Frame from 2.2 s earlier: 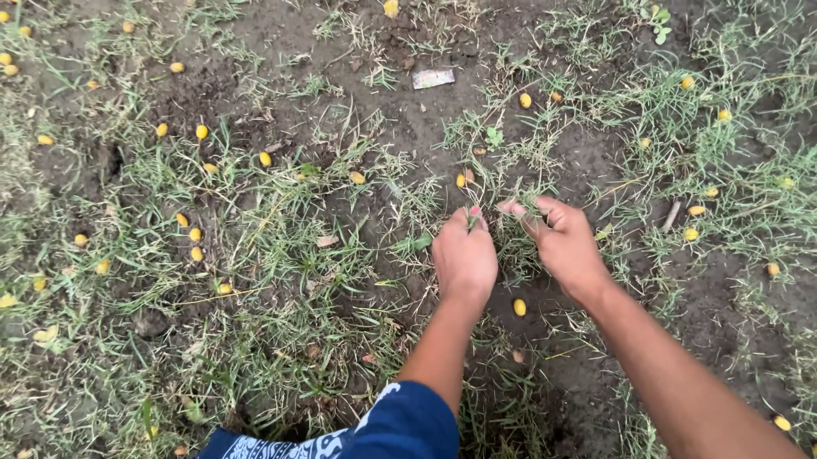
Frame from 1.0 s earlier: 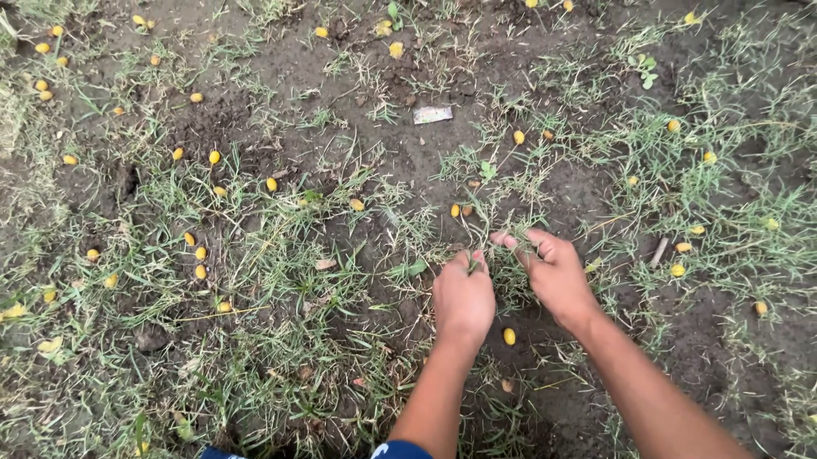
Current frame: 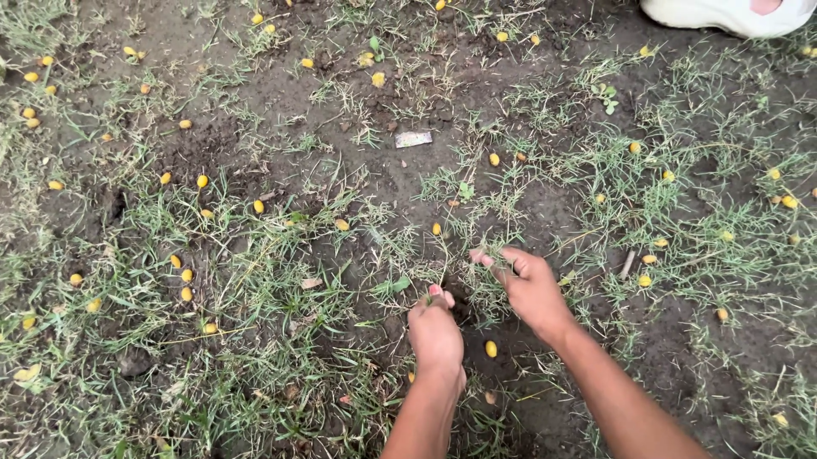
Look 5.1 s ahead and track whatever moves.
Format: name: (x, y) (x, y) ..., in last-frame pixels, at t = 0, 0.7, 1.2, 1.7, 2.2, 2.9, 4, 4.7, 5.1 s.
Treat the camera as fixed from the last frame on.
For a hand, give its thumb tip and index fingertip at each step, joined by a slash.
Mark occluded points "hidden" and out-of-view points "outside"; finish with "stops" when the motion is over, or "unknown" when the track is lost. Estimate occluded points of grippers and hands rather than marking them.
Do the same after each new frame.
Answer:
clump of green grass: (499, 259) (514, 252) (563, 296) (689, 287) (649, 290) (673, 272) (670, 250) (648, 209) (658, 215)
small tuft of grass blades: (429, 301) (429, 309) (446, 283) (555, 258) (553, 271) (573, 280) (596, 267) (574, 251) (568, 258)
left hand: (435, 289)/(452, 296) (426, 304)/(446, 308) (447, 268)/(457, 293) (567, 248)/(569, 276) (576, 277)/(562, 276) (596, 283)/(582, 286) (621, 270)/(605, 272) (597, 251)/(590, 260) (590, 259)/(585, 266)
right hand: (484, 262)/(473, 254) (500, 267)/(484, 263) (552, 299)/(534, 311) (673, 294)/(654, 284) (624, 285)/(657, 272) (661, 267)/(650, 257) (659, 259)/(665, 251) (645, 213)/(639, 197) (639, 220)/(628, 219)

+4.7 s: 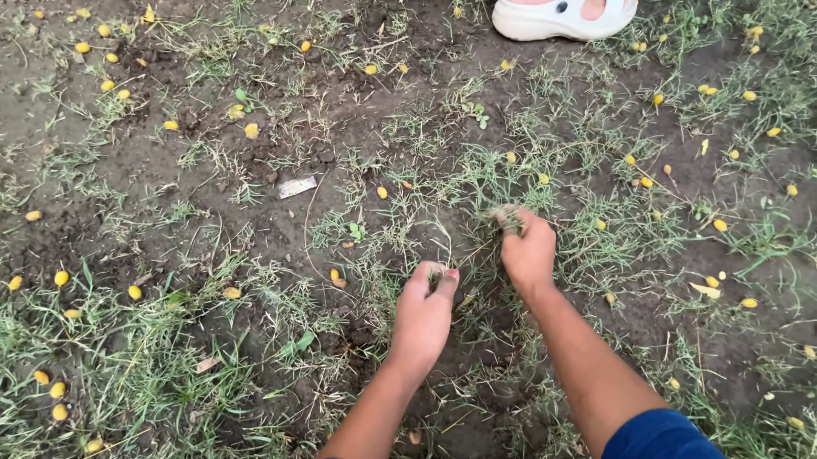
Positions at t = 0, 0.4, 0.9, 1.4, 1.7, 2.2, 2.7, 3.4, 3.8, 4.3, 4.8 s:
clump of green grass: (507, 219) (521, 222) (561, 279) (505, 296) (516, 295) (553, 295) (529, 328) (554, 331) (587, 342) (510, 297) (576, 326)
small tuft of grass blades: (435, 277) (433, 284) (444, 295) (453, 305) (449, 307) (451, 307) (478, 312) (476, 322) (468, 331) (468, 336) (462, 335)
left hand: (453, 273)/(452, 282) (451, 281)/(451, 287) (459, 294)/(460, 298) (470, 305)/(465, 310) (468, 307)/(463, 310) (468, 308)/(464, 310) (493, 318)/(474, 307) (489, 329)/(477, 310) (481, 324)/(482, 318) (474, 329)/(483, 328) (469, 339)/(479, 336)
right hand: (505, 224)/(497, 209) (507, 229)/(498, 229) (541, 279)/(535, 272) (510, 311)/(495, 285) (506, 296)/(499, 294) (542, 287)/(526, 309) (521, 335)/(523, 310) (538, 322)/(527, 337) (563, 328)/(561, 332) (505, 302)/(500, 301) (559, 324)/(547, 340)

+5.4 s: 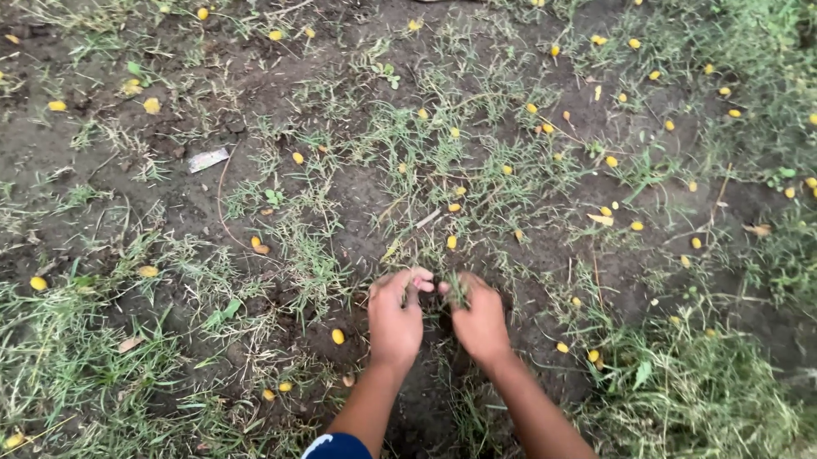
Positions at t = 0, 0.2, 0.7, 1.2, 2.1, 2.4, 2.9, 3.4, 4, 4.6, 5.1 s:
clump of green grass: (456, 291) (459, 281) (540, 286) (544, 306) (714, 364) (649, 342) hidden hidden hidden hidden hidden
small tuft of grass blades: (407, 293) (402, 288) (429, 298) hidden hidden hidden hidden hidden hidden hidden hidden
left hand: (416, 281)/(427, 271) (413, 286)/(425, 280) (427, 299)/(440, 290) (577, 311)/(543, 301) (505, 300)/(514, 293) (466, 289)/(475, 286) (352, 261)/(356, 246) (364, 238)/(354, 204) (343, 244)/(347, 230) (233, 307)/(247, 296) outside
right hand: (449, 289)/(449, 282) (451, 282)/(451, 279) (527, 270)/(527, 269) (544, 310)/(528, 291) (701, 369)/(741, 343) (625, 352)/(688, 293) (516, 267)/(535, 227) (429, 242)/(458, 200) (445, 244)/(450, 254) (349, 296)/(375, 299) (35, 435)/(75, 395)

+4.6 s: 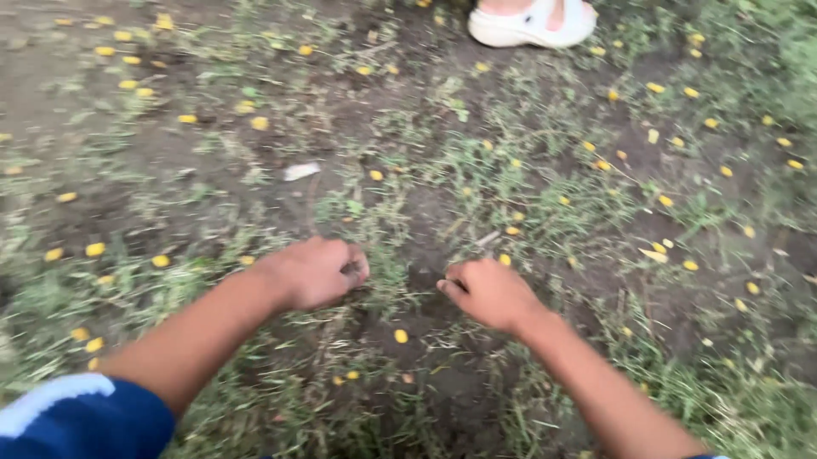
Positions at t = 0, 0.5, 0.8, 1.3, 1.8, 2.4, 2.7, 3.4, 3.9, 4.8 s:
left hand: (357, 276)/(362, 271) (79, 352)/(103, 338) (96, 382)/(110, 372) (163, 348)/(172, 314) (187, 330)/(194, 286) (187, 317)/(196, 287) (191, 321)/(211, 285) (214, 311)/(224, 294) (211, 313)/(213, 314) (208, 322)/(208, 327)
right hand: (441, 283)/(461, 290) (250, 330)/(267, 312) (256, 310)/(266, 299) (209, 306)/(200, 287) (252, 284)/(260, 272) (251, 297)/(263, 291) (235, 291)/(249, 300) (235, 306)/(242, 317) (229, 307)/(236, 325) (215, 315)/(223, 331)

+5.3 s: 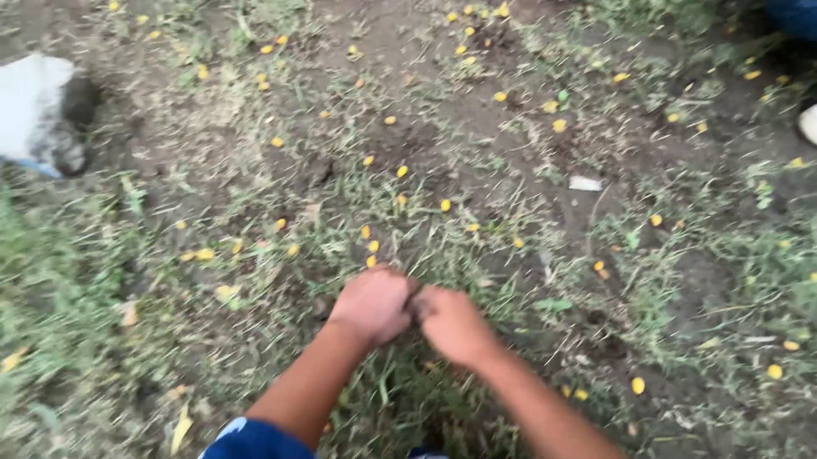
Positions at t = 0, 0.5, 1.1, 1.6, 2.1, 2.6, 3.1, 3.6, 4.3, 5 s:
bunch of grass with roots: hidden hidden (458, 288) (518, 299) (513, 292) (509, 284) (505, 289) (501, 293) (476, 311) (482, 284)
left hand: (404, 306)/(402, 299) (420, 312)/(428, 279) (416, 304)/(447, 261) (424, 301)/(446, 286) (426, 307)/(445, 286) (432, 311)/(448, 291) (432, 309)/(446, 293) (432, 308)/(444, 301) (430, 308)/(437, 305) (447, 338)/(447, 308)
right hand: (426, 304)/(421, 306) (459, 306)/(482, 271) (458, 313)/(463, 327) (513, 300)/(505, 296) (467, 318)/(472, 309) (500, 293)/(489, 299) (485, 306)/(484, 301) (488, 298)/(501, 320) (470, 324)/(478, 345) (486, 277)/(475, 274)

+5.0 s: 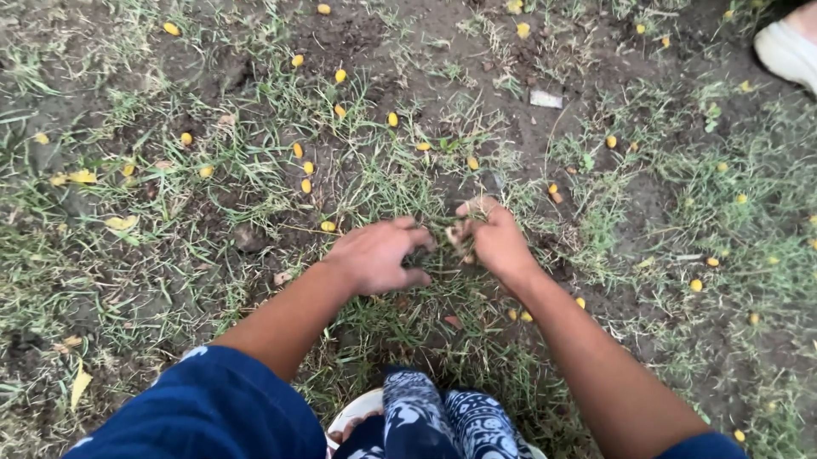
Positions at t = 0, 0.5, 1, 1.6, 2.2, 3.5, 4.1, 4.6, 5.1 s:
bunch of grass with roots: (462, 227) (439, 224) (437, 224) (452, 226) (432, 187) (445, 182) (390, 188) (389, 176) (444, 200)
left hand: (422, 281)/(424, 250) (402, 240)/(418, 193) (411, 232)/(428, 196) (409, 218)/(417, 162) (401, 186)/(412, 176) (381, 167)/(394, 170) (359, 167)/(374, 168) (373, 178)/(381, 170) (376, 183)/(384, 177)
right hand: (467, 219)/(455, 215) (429, 254)/(435, 216) (438, 249)/(448, 232) (448, 237)/(445, 240) (430, 199)/(425, 187) (411, 178)/(423, 180) (390, 191)/(379, 171) (384, 165)/(381, 180) (430, 196)/(421, 218)

